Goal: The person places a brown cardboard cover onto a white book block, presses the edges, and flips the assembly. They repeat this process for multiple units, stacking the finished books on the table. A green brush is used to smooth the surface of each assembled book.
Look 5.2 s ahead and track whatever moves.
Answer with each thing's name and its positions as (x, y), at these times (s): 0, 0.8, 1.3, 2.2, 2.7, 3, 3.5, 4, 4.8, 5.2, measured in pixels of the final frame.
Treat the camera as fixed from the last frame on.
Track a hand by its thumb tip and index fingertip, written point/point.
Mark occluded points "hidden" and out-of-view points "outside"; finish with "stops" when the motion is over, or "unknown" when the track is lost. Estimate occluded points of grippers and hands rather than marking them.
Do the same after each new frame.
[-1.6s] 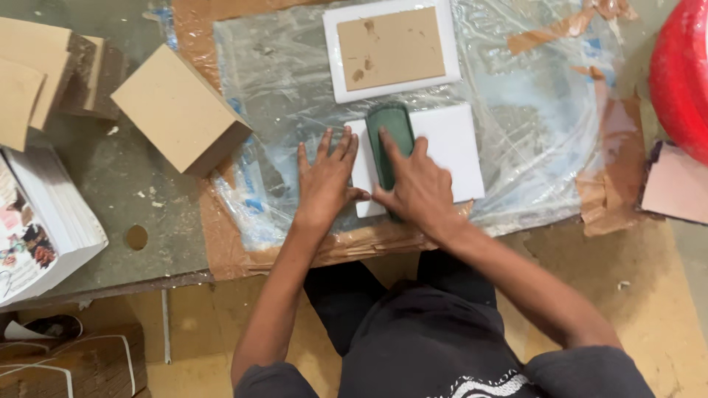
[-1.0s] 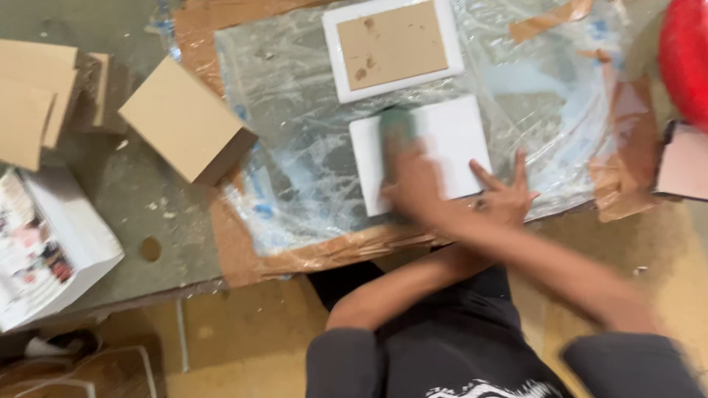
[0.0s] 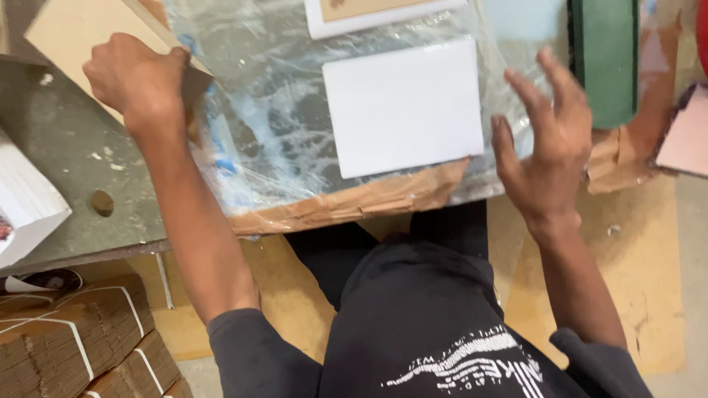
brown cardboard cover: (94, 39) (417, 87) stops
white paper sheet: (404, 107) (404, 107) (404, 107) (404, 107) (404, 107) (404, 107) (421, 92) (416, 93) (417, 92) (423, 88)
left hand: (182, 56)/(143, 64) (380, 155)/(395, 120) (376, 158)/(394, 122) (371, 93)/(335, 54) (372, 92)/(332, 56) (371, 94)/(335, 61) (361, 82)/(347, 63) (357, 165)/(366, 144) (366, 142)/(345, 127) (381, 105)/(348, 29)
right hand: (501, 116)/(516, 81) (482, 130)/(475, 95) (479, 131)/(471, 95) (409, 132)/(408, 87) (407, 134)/(406, 88) (406, 135)/(406, 90) (410, 133)/(409, 88) (407, 131)/(406, 86) (414, 131)/(414, 84) (415, 132)/(416, 82)

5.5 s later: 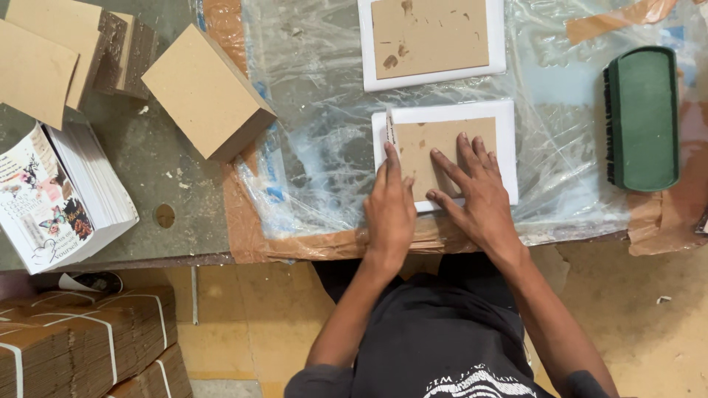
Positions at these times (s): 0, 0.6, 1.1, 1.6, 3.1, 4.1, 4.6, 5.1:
green brush: (643, 118) (643, 118) (666, 133) (550, 105) (617, 149) stops
brown cardboard cover: (445, 159) (428, 10) (428, 49) stops
white paper sheet: (449, 156) (432, 10) (426, 58) stops
left hand: (405, 181)/(386, 138) (386, 29)/outside (377, 189)/(370, 128) (378, 190)/(368, 131) (374, 207)/(367, 176) (377, 177)/(365, 147) (377, 189)/(364, 156) (519, 214)/(542, 179)
right hand: (430, 193)/(434, 151) (549, 170)/(565, 131) (610, 179)/(673, 143) (537, 134)/(576, 85) (641, 195)/(667, 171) (515, 178)/(526, 152) (685, 221)/outside outside

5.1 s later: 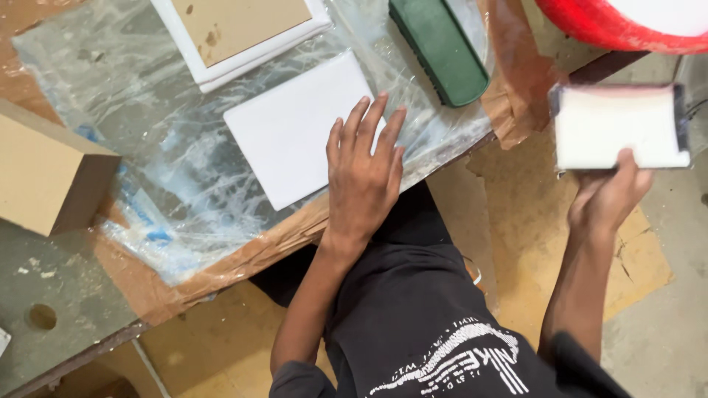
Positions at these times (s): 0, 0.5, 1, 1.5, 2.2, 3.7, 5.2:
brown cardboard cover: (35, 171) (35, 171) (35, 171) (35, 171) (35, 171) (35, 171) (281, 104)
pink rectangular glue tray with dark edges: (618, 127) (501, 150) (504, 147) (524, 145) (488, 110) (565, 95) (527, 47)
left hand: (399, 147)/(399, 104) (365, 152)/(358, 117) (340, 161)/(331, 129) (318, 167)/(308, 138) (301, 158)/(290, 131) (271, 185)/(259, 162) (258, 174)/(245, 141)
right hand: (624, 148)/(628, 134) (515, 170)/(524, 150) (517, 166)/(528, 146) (538, 159)/(546, 137) (511, 117)/(524, 91) (589, 100)/(591, 83) (391, 110)/(371, 99)

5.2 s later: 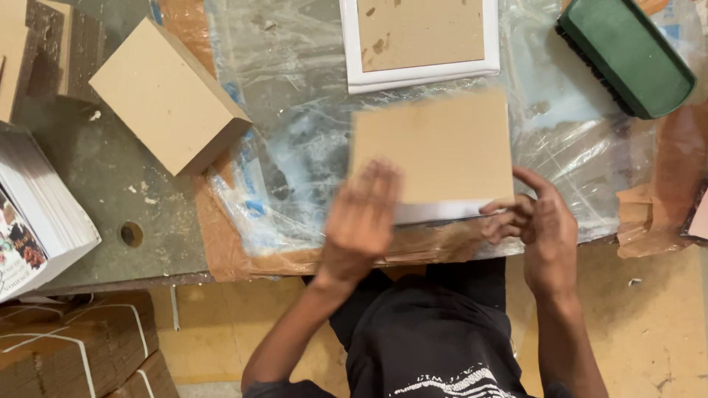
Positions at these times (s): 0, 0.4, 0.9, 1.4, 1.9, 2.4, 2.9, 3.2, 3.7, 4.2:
brown cardboard cover: (431, 149) (442, 159) (438, 159) (438, 162) (436, 162) (436, 162) (436, 162) (436, 157) outside (421, 24)
white paper sheet: (437, 210) (437, 210) (437, 210) (437, 210) (437, 210) (437, 210) (441, 158) (443, 156) (421, 5) (422, 33)
left hand: (375, 197)/(381, 167) (401, 216)/(418, 185) (399, 212)/(412, 184) (386, 164)/(360, 139) (381, 166)/(363, 136) (387, 150)/(360, 125) (369, 141)/(358, 137) (386, 154)/(370, 130) (366, 43)/outside (383, 116)/(360, 62)
right hand: (533, 197)/(512, 172) (491, 188)/(499, 158) (488, 186)/(494, 160) (433, 193)/(432, 157) (430, 194)/(430, 157) (429, 191)/(430, 156) (430, 188)/(429, 154) (434, 186)/(438, 147) (527, 196)/(532, 161) (612, 105)/(664, 57)

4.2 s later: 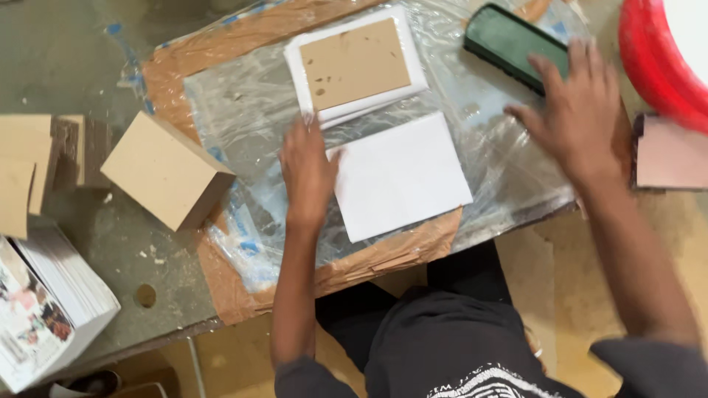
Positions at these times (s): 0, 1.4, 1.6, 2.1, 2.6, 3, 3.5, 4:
green brush: (520, 49) (512, 110) (361, 166) (404, 160) (506, 104) (546, 105) stops
brown cardboard cover: (160, 170) (160, 170) (160, 170) (160, 170) (160, 170) (151, 163) (155, 179) (177, 157)
left hand: (342, 153)/(312, 113) (359, 222)/(338, 169) (357, 223)/(337, 172) (468, 230)/(479, 196) (345, 253)/(329, 238) (219, 170)/(173, 192) (216, 168)/(195, 193) (209, 203)/(199, 188)
right hand: (516, 106)/(539, 63) (478, 148)/(503, 95) (369, 201)/(371, 146) (385, 192)/(412, 132) (468, 137)/(491, 97) (480, 359)/(446, 318) (409, 366)/(376, 343) (425, 263)/(415, 245)

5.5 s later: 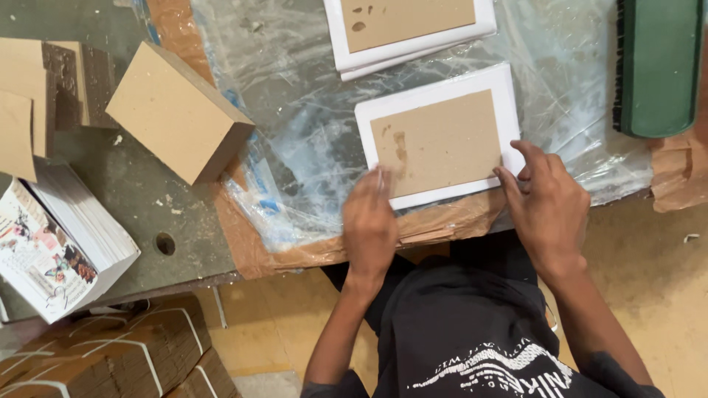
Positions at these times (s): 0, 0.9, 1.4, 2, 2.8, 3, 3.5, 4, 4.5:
brown cardboard cover: (437, 145) (440, 150) (437, 147) (443, 144) (443, 141) (443, 141) (443, 141) (443, 141) (448, 127)
white paper sheet: (439, 138) (439, 138) (444, 147) (445, 142) (447, 138) (447, 138) (447, 138) (450, 139) (458, 132)
left hand: (382, 200)/(385, 169) (369, 175)/(364, 155) (387, 179)/(373, 152) (391, 179)/(379, 154) (393, 139)/(360, 110) (394, 138)/(361, 112) (395, 139)/(366, 121) (371, 124)/(362, 121) (403, 159)/(361, 97)
right hand: (495, 178)/(511, 152) (439, 209)/(431, 180) (495, 182)/(503, 149) (512, 177)/(518, 143) (440, 180)/(438, 141) (440, 180)/(438, 142) (440, 181)/(441, 144) (443, 181)/(445, 145) (465, 168)/(473, 132)

